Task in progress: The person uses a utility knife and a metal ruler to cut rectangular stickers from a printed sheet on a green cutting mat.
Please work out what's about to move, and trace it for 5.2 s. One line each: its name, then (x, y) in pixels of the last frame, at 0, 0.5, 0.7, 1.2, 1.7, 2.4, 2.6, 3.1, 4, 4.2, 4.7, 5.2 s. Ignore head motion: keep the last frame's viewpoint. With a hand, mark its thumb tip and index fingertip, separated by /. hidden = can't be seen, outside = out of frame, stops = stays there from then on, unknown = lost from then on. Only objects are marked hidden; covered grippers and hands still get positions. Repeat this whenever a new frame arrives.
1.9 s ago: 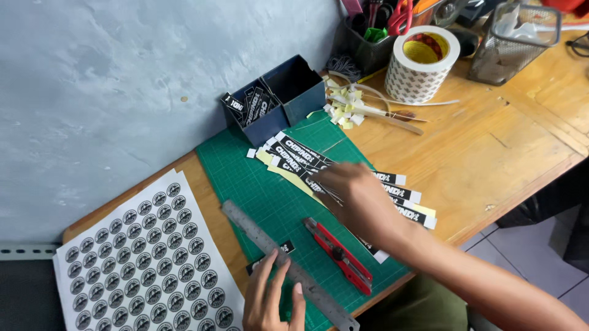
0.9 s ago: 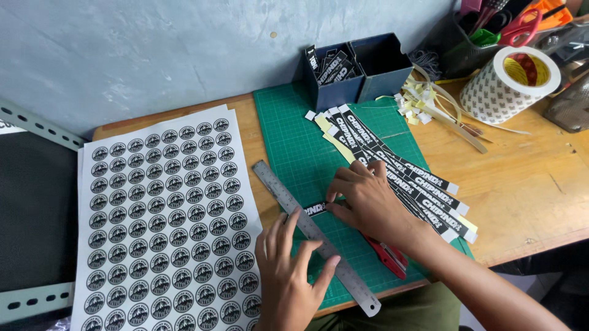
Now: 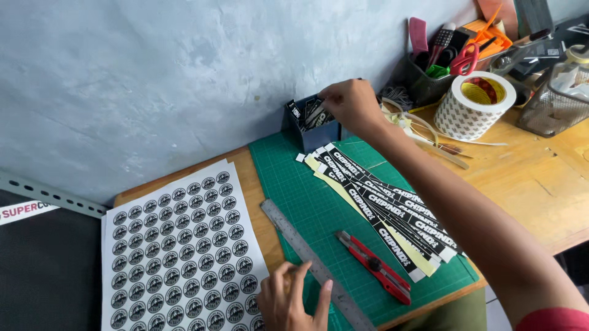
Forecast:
metal ruler: (318, 269) (318, 269) (318, 269) (318, 269) (318, 269) (318, 269) (318, 269) (318, 270) (352, 243) (354, 244) (354, 247) (361, 246)
small black CHIPINDO sticker: (316, 111) (317, 127) (317, 127) hidden hidden hidden hidden hidden hidden hidden hidden hidden
long black CHIPINDO sticker strip: (366, 213) (366, 213) (366, 213) (360, 208) (347, 247) (310, 271) (307, 271) (294, 267) (268, 291) (269, 292) (260, 298) (261, 297)
left hand: (330, 281)/(310, 262) (329, 290)/(307, 265) (316, 274)/(306, 263) (325, 283)/(296, 261) (326, 287)/(322, 267) (312, 281)/(310, 259) (308, 280)/(306, 261) (296, 272)/(294, 255) (262, 304)/(268, 268) (258, 305)/(269, 272) (239, 318)/(263, 283) (325, 294)/(317, 261)
right hand: (330, 102)/(320, 97) (382, 248)/(383, 221) (390, 241)/(384, 218) (396, 224)/(391, 219) (358, 261)/(362, 254) (374, 261)/(369, 235) (374, 259)/(372, 229) (319, 305)/(316, 285) (389, 282)/(382, 249) (392, 282)/(386, 249) (397, 289)/(396, 270) (402, 293)/(398, 263)

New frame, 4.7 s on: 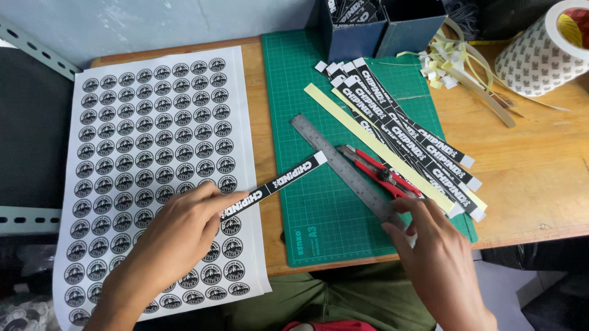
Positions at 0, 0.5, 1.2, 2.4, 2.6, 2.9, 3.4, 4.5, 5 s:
metal ruler: (353, 181) (360, 183) (365, 188) (326, 184) (327, 181) stops
red utility knife: (381, 175) (381, 175) (381, 175) (379, 172) (365, 183) (350, 184) (347, 183) (379, 175) (346, 184)
long black CHIPINDO sticker strip: (242, 204) (243, 202) (237, 205) (253, 197) (257, 192) (260, 187) (263, 184) (260, 184) (255, 190)
left hand: (215, 217)/(248, 190) (314, 216)/(314, 181) (311, 218)/(309, 188) (338, 206)/(319, 169) (340, 205)/(319, 163) (339, 212)/(319, 165) (337, 210)/(319, 166) (337, 204)/(323, 169) (337, 202)/(322, 169)
right hand: (389, 230)/(395, 212) (392, 235)/(398, 206) (425, 261)/(398, 242) (388, 195)/(389, 173) (353, 203)/(356, 184) (347, 211)/(342, 193) (347, 211)/(341, 191) (372, 204)/(381, 160) (344, 213)/(344, 169)

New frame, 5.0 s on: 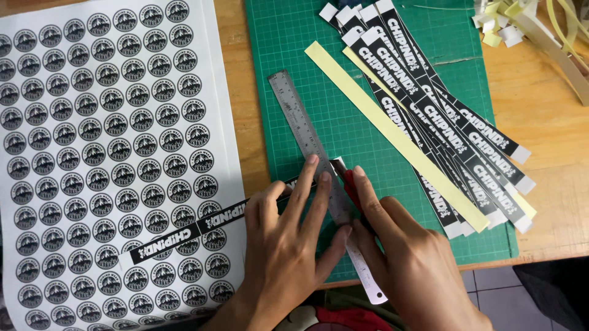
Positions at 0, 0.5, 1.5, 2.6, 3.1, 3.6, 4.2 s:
metal ruler: (329, 188) (325, 184) (326, 201) (347, 213) (347, 213) (335, 205) (337, 208)
red utility knife: (361, 204) (353, 213) (437, 234) (437, 234) (419, 217) (386, 273) (410, 299)
long black CHIPINDO sticker strip: (234, 213) (230, 215) (223, 221) (240, 226) (223, 239) (216, 241) (218, 250)
small white paper offcut: hidden (336, 167) (348, 173) hidden hidden hidden hidden
left hand: (346, 224)/(326, 177) (347, 226)/(324, 178) (344, 228)/(320, 195) (344, 226)/(336, 193) (330, 226)/(327, 199) (337, 242)/(325, 205) (331, 232)/(323, 201)
right hand: (353, 229)/(356, 172) (376, 233)/(351, 187) (341, 177)/(346, 168) (550, 28)/outside (402, 224)/(416, 198) (373, 279)/(395, 272) (378, 297)/(374, 245)

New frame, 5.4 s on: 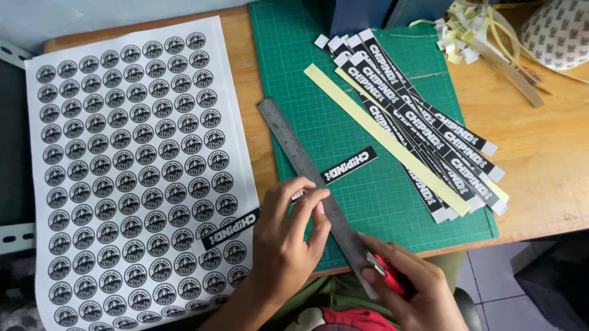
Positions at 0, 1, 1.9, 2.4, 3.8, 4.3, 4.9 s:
metal ruler: (323, 200) (329, 210) (324, 188) stops
red utility knife: (394, 280) (371, 224) (373, 231) (373, 232) (371, 229) stops
long black CHIPINDO sticker strip: (287, 198) (295, 193) stops
left hand: (316, 201)/(325, 193) (328, 201)/(317, 176) (339, 203)/(317, 171) (339, 203)/(316, 173) (340, 214)/(319, 179) stops
right hand: (365, 273)/(360, 237) (345, 238)/(338, 196) (360, 239)/(345, 198) (367, 232)/(345, 199) (361, 232)/(342, 198) stops

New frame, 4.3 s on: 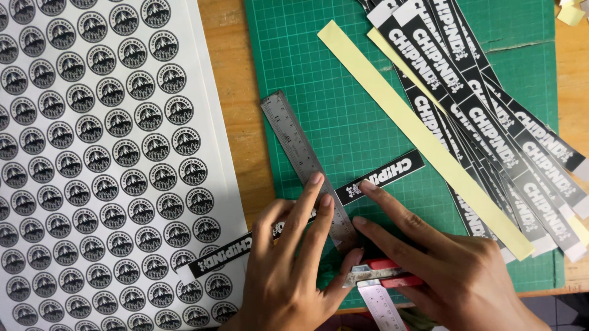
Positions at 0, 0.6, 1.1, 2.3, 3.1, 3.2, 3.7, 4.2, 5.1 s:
metal ruler: (337, 218) (337, 217) (337, 218) (338, 218) (338, 218) (338, 218) (339, 218) (344, 226) (342, 247)
red utility knife: (398, 273) (401, 271) (405, 274) (403, 274) (402, 277) (402, 277) (407, 279) (424, 299) hidden
right hand: (384, 274)/(361, 221) (384, 282)/(362, 222) (384, 279)/(362, 221) (386, 279)/(360, 221) (386, 275)/(361, 219) (383, 274)/(362, 219) (384, 275)/(361, 219) (383, 270)/(364, 219) (371, 270)/(364, 206)

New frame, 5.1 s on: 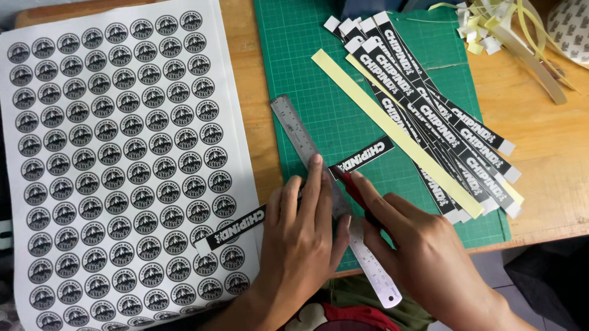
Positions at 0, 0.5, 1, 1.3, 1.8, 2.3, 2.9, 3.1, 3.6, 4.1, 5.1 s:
metal ruler: (336, 201) (323, 177) (321, 167) (321, 169) (348, 202) (417, 255) outside stops
red utility knife: (364, 202) (350, 186) (348, 185) (349, 191) (423, 225) (496, 200) outside stops
long black CHIPINDO sticker strip: (294, 195) (294, 195) (294, 195) (264, 214) (264, 212) (259, 212) stops
small black CHIPINDO sticker: hidden hidden hidden (374, 180) (374, 180) (374, 180) (378, 190) (373, 186) (363, 175) (369, 171) outside
left hand: (350, 213)/(327, 171) (338, 209)/(325, 173) (341, 205)/(326, 171) (341, 208)/(327, 172) (335, 214)/(325, 182) (343, 211)/(331, 193) (345, 217)/(332, 198) (345, 219)/(333, 200) (343, 218)/(331, 196) (343, 219)/(331, 199) (334, 208)/(338, 181)
right hand: (358, 227)/(350, 174) (361, 220)/(350, 175) (359, 224)/(349, 179) (364, 227)/(351, 186) (407, 237)/(415, 199) (387, 203)/(390, 172) (378, 204)/(365, 180) (376, 191)/(363, 172) (366, 183)/(345, 162) (372, 186)/(350, 160) outside

